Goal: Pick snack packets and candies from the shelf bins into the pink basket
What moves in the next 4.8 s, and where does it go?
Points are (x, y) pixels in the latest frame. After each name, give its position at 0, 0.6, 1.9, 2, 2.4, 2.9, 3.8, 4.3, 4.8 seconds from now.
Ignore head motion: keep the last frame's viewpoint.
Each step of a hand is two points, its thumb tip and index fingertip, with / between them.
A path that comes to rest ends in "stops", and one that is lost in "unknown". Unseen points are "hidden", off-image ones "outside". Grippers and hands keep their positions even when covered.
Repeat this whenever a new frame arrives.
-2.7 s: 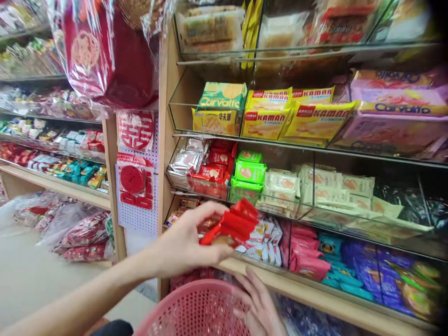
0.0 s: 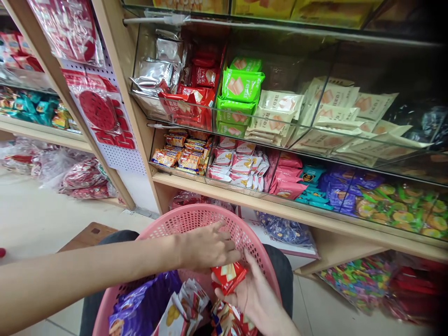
bunch of red snack packets: (228, 275) (224, 278) (228, 260) (230, 256) (228, 252) (227, 255) (225, 251) (236, 256) (249, 269)
left hand: (221, 265)/(235, 262) (219, 262)/(238, 261) (212, 258)/(238, 227) (210, 251)/(224, 214) (235, 254)/(236, 247) (229, 247)/(228, 252) (231, 238)/(232, 247) (241, 246)/(257, 252) (245, 255)/(238, 237)
right hand: (244, 251)/(224, 253) (233, 261)/(220, 260) (238, 261)/(226, 261) (241, 260)/(229, 259) (238, 257)/(241, 244) (243, 258)/(244, 246) (239, 259)/(242, 246) (237, 265)/(244, 246) (256, 280)/(250, 255)

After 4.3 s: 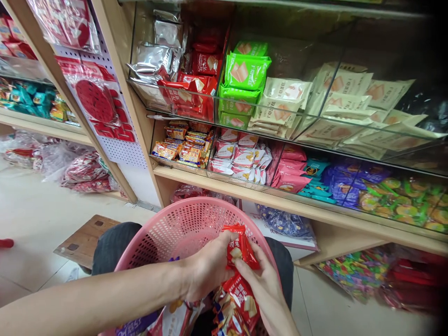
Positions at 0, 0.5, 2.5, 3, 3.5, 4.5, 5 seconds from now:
bunch of red snack packets: (237, 247) (250, 259) (246, 298) (247, 305) stops
left hand: (243, 238)/(258, 244) (247, 246)/(239, 229) (236, 266)/(235, 263) (233, 235)/(231, 234) (231, 218)/(237, 205) (231, 225)/(236, 207) (232, 227)/(235, 209)
right hand: (239, 256)/(245, 238) (257, 270)/(252, 247) (246, 328)/(249, 273) (249, 255)/(248, 249) (233, 244)/(230, 249) (228, 247)/(221, 257) (227, 250)/(216, 265)

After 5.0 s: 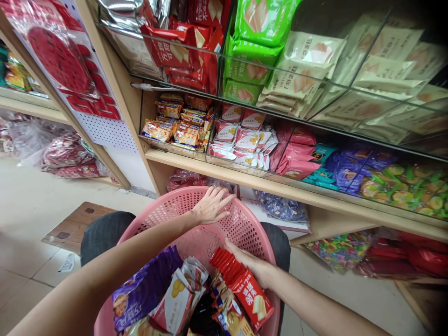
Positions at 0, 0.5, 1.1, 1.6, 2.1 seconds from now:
pink plastic basket: (190, 268) (195, 250) (200, 231) (199, 226) (194, 277)
left hand: (231, 214)/(234, 196) (231, 213)/(234, 196) (228, 210)/(233, 195) (176, 200)/(182, 189) (85, 323)/(103, 303)

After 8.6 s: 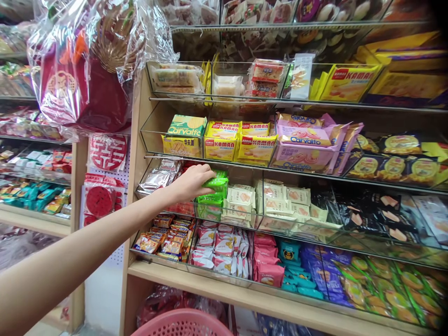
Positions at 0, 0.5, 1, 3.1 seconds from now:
bunch of green wafer packets: (216, 183) (221, 301) (210, 335) (169, 297)
left hand: (213, 192)/(214, 182) (228, 295)/(233, 293) (214, 315)/(220, 320) (176, 283)/(182, 296)

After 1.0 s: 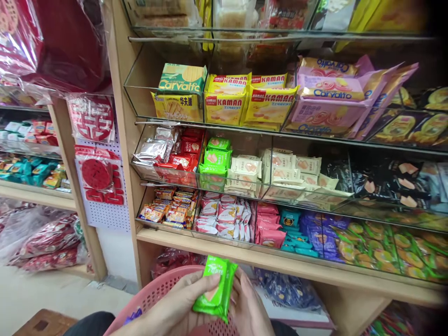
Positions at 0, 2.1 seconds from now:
bunch of green wafer packets: (216, 288) (175, 259)
left hand: (219, 274)/(225, 277) (181, 248)/(188, 257)
right hand: (245, 274)/(228, 261) (226, 140)/(233, 143)

